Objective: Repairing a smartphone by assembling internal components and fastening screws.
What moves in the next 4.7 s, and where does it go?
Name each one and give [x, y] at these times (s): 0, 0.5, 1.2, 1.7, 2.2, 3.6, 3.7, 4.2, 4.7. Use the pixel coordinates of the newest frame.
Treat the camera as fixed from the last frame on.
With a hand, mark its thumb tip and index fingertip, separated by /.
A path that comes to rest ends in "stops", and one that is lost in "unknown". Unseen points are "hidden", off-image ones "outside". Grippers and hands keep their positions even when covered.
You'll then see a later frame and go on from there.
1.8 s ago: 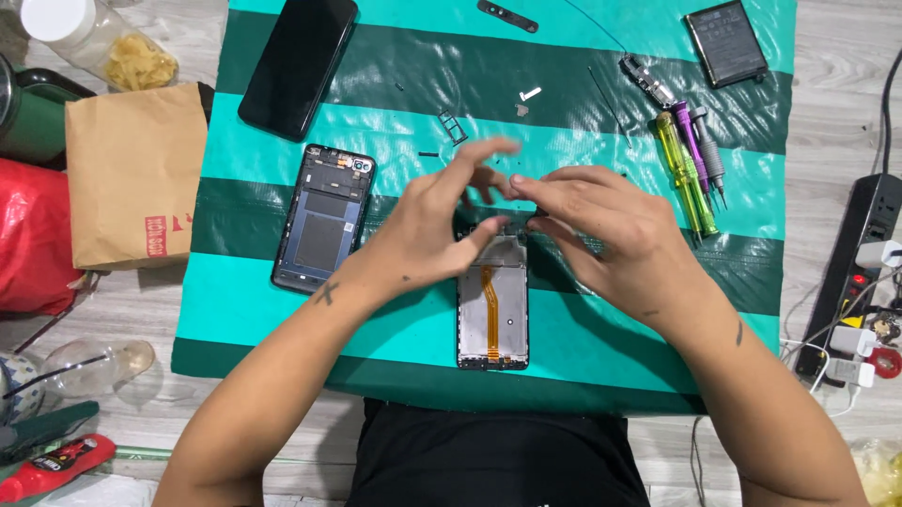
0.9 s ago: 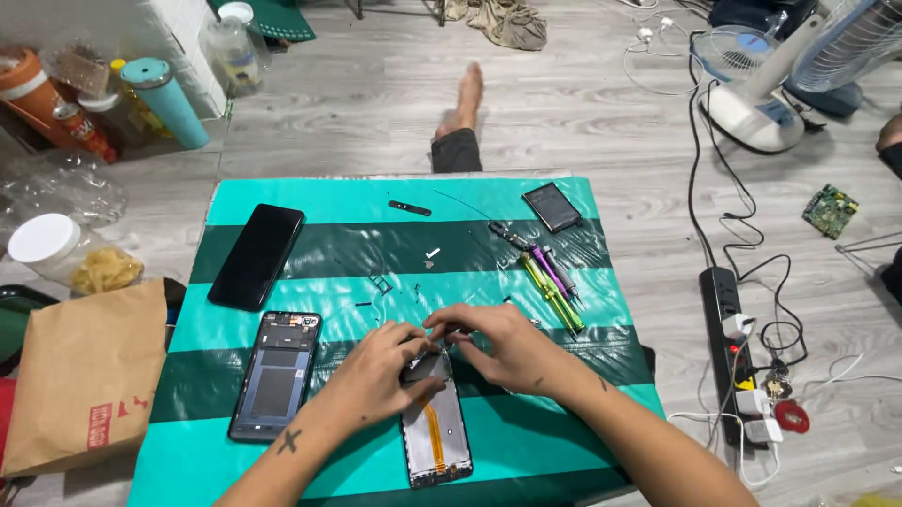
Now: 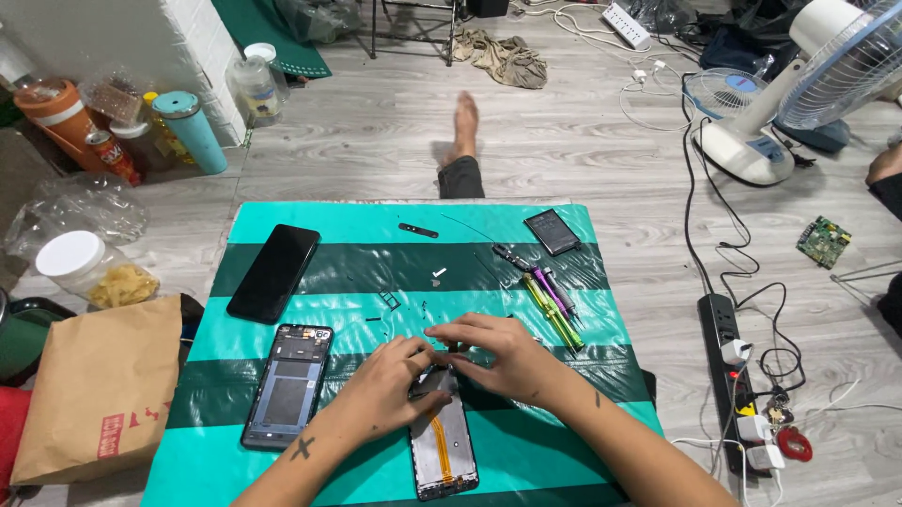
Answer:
open phone chassis with orange ribbon cable: [441, 431] [440, 427] [435, 418] stops
black precision screwdriver: hidden hidden [494, 303] [485, 337] [484, 298] [471, 310] [464, 307] [450, 302] [454, 298]
left hand: [443, 399]/[438, 370] [439, 395]/[436, 361] [431, 392]/[432, 356] [425, 392]/[417, 353] stops
right hand: [454, 364]/[431, 337] [454, 363]/[429, 345] [499, 316]/[472, 290] [482, 342]/[468, 335] [471, 303]/[470, 307] [466, 317]/[462, 309] [458, 312]/[455, 305] [448, 311]/[450, 301] [446, 305]/[445, 301]

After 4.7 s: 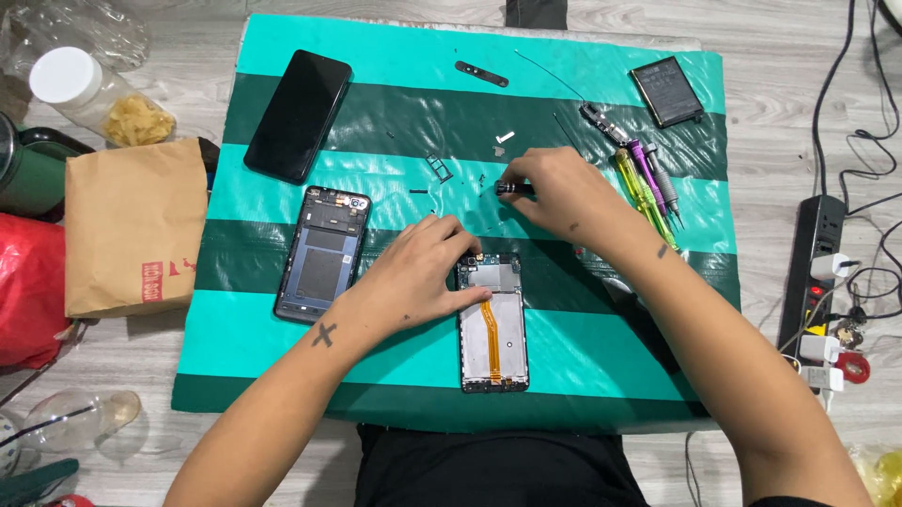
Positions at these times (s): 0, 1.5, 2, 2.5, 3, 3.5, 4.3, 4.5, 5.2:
black precision screwdriver: [526, 189] [542, 222] [553, 176] [541, 179] stops
green striped work board: [469, 217] [469, 217] [469, 217] [469, 217] [487, 232] [492, 220] [488, 198] stops
left hand: [484, 297]/[473, 255] [441, 233]/[442, 232] [451, 258]/[450, 253] [221, 198]/[209, 178] [231, 213]/[235, 225] [214, 202]/[218, 221] [229, 213]/[216, 231] [225, 217]/[206, 229] [224, 198]/[199, 192]
right hand: [514, 196]/[511, 191] [553, 225]/[534, 216] [557, 194]/[546, 167] [631, 178]/[633, 147] [703, 193]/[710, 172] [695, 216]/[713, 184] [696, 200]/[708, 168] [693, 199]/[709, 167] [692, 204]/[702, 171]

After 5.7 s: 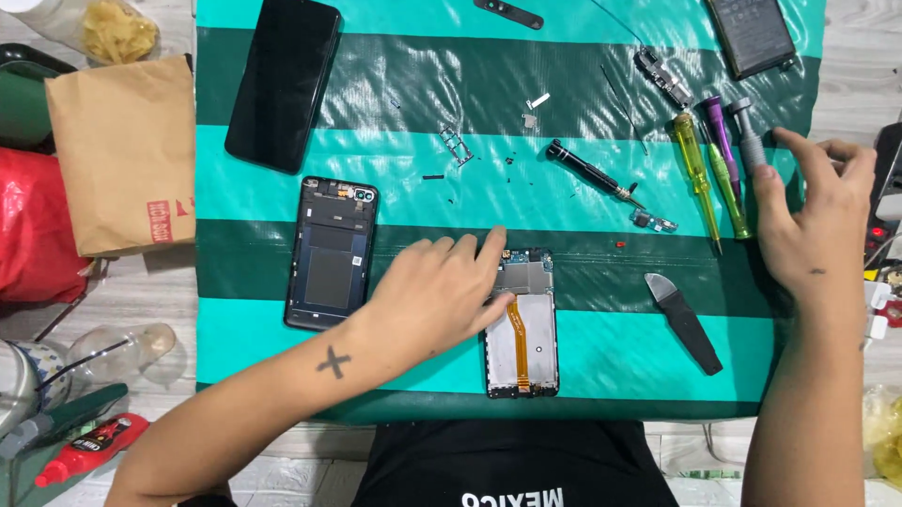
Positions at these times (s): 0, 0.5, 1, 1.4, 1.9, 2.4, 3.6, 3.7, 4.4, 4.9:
open phone chassis with orange ribbon cable: [520, 323] [513, 299] stops
small silver metal bracket: [530, 121] [530, 121] [546, 175] [561, 225] [541, 236] [520, 242] [502, 237] [503, 235] [540, 225] [506, 229]
left hand: [506, 288]/[489, 226] [497, 268]/[489, 213] [485, 268]/[478, 217] [486, 266]/[483, 217] [497, 259]/[502, 233] [501, 250]/[505, 245] [490, 238]/[487, 238] [492, 235]/[490, 239] [479, 245]/[480, 219] [480, 258]/[477, 221]
right hand: [767, 172]/[782, 134] [577, 145]/[576, 129] [545, 116]/[549, 111] [578, 222]/[573, 216] [563, 245]/[555, 236] [550, 255]/[541, 246] [518, 250]/[515, 237] [518, 249]/[511, 232] [556, 241]/[551, 222] [520, 239]/[516, 220]

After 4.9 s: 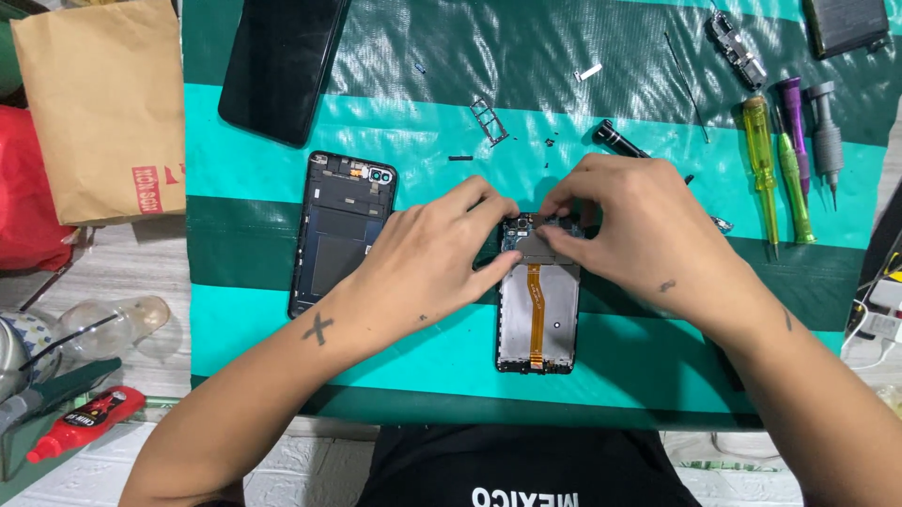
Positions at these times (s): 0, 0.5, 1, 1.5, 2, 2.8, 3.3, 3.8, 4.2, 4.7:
open phone chassis with orange ribbon cable: [538, 293] [537, 292] [537, 293] [538, 292] [534, 292] [535, 293] [531, 279] [521, 278] stops
black precision screwdriver: [629, 148] [629, 148] [629, 148] [629, 148] [629, 148] [629, 148] [665, 156] [693, 112] [773, 112] [768, 111]
left hand: [507, 254]/[505, 211] [505, 254]/[506, 211] [506, 256]/[507, 211] [503, 255]/[507, 210] [498, 255]/[504, 211] [505, 267]/[516, 222] [508, 266]/[516, 216] [490, 187]/[500, 164] [478, 140]/[482, 122] [491, 156]/[490, 150]
right hand: [554, 234]/[551, 212] [552, 233]/[547, 210] [541, 228]/[542, 212] [546, 222]/[544, 215] [545, 223]/[546, 215] [560, 237]/[551, 229] [710, 182]/[710, 142] [694, 155]/[704, 116] [754, 146]/[759, 115] [751, 145]/[758, 115]

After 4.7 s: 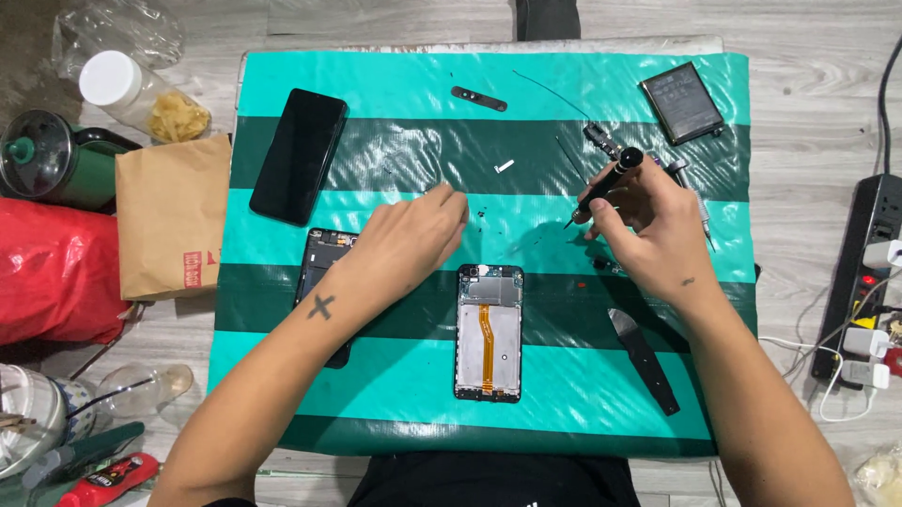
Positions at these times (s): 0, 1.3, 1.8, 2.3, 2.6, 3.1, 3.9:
black precision screwdriver: [605, 184] [578, 192] [578, 199] [574, 206] [550, 228] [518, 243] [515, 245]
left hand: [448, 225]/[448, 222] [473, 243]/[469, 242] [473, 249]/[471, 251] [462, 244]/[471, 246] [466, 260]/[470, 250] [464, 267]/[468, 255] [474, 271]/[475, 249]
right hand: [597, 203]/[596, 186] [573, 209]/[567, 190] [573, 213]/[566, 196] [566, 218]/[561, 199] [533, 239]/[526, 223] [500, 245]/[498, 232] [498, 244]/[499, 238]

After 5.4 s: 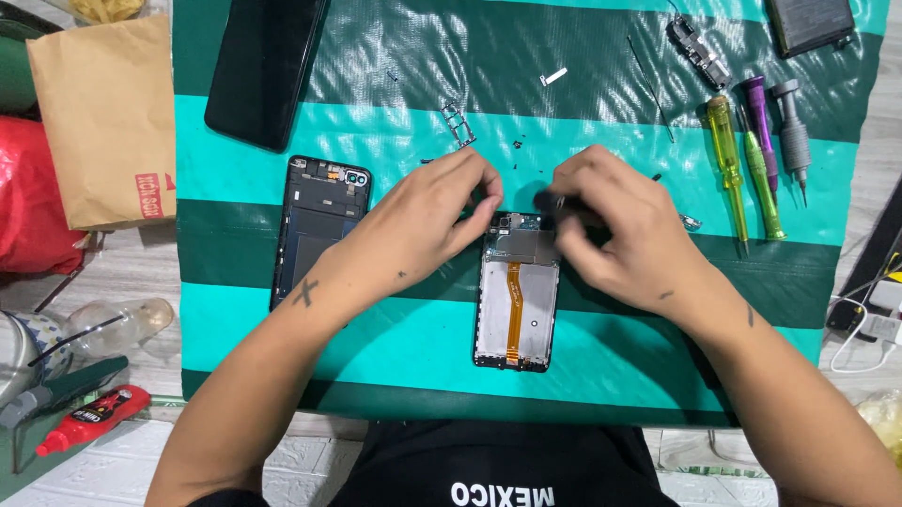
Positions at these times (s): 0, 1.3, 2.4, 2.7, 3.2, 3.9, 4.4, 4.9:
black precision screwdriver: [555, 207] [612, 237] [616, 242] [619, 235] [619, 231] [601, 235] [615, 236] [607, 248]
left hand: [489, 201]/[487, 203] [511, 215]/[511, 202] [543, 223]/[550, 165] [545, 219]/[529, 148] [544, 212]/[548, 176] [554, 232]/[581, 201] [552, 227]/[566, 189] [558, 218]/[587, 196]
right hand: [566, 209]/[553, 201] [559, 203]/[579, 216] stops

